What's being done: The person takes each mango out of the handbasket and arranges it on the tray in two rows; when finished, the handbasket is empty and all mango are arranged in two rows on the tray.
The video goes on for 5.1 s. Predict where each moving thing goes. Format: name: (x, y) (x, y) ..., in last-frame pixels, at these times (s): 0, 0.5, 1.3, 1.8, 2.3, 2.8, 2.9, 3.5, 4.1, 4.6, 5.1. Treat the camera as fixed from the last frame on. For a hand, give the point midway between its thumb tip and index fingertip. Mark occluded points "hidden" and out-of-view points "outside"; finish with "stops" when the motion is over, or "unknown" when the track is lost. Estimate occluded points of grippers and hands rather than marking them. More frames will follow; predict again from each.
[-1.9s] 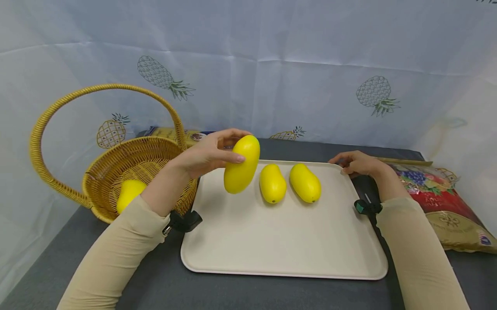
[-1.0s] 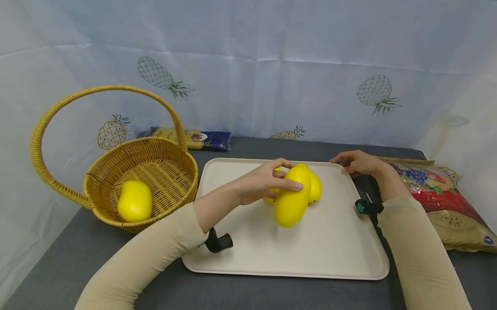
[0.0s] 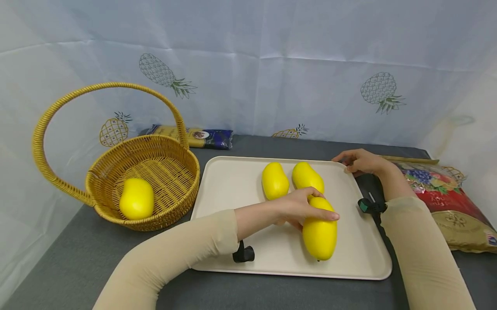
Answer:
yellow mango: (320, 229) (320, 233) (330, 236) stops
left hand: (332, 212) (330, 215) (327, 222) (323, 219) (317, 211) (305, 182) (300, 175) (260, 140) (218, 125) (191, 130) (165, 130)

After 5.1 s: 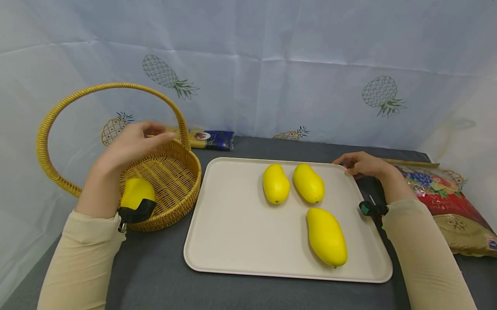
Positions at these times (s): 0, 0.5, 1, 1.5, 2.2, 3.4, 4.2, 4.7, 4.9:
yellow mango: (138, 195) (138, 195) (138, 195) (151, 196) (154, 198) (182, 163) (220, 155) (244, 161) (250, 166)
left hand: (167, 130) (159, 144) (156, 168) (163, 183) (169, 187) (188, 147) (220, 140) (244, 147) (252, 153)

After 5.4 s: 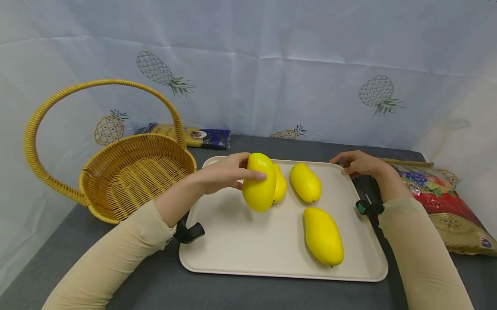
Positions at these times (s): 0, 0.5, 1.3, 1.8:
yellow mango: (259, 183) (267, 202) (273, 228) (273, 236)
left hand: (264, 170) (272, 190) (277, 218) (278, 226)

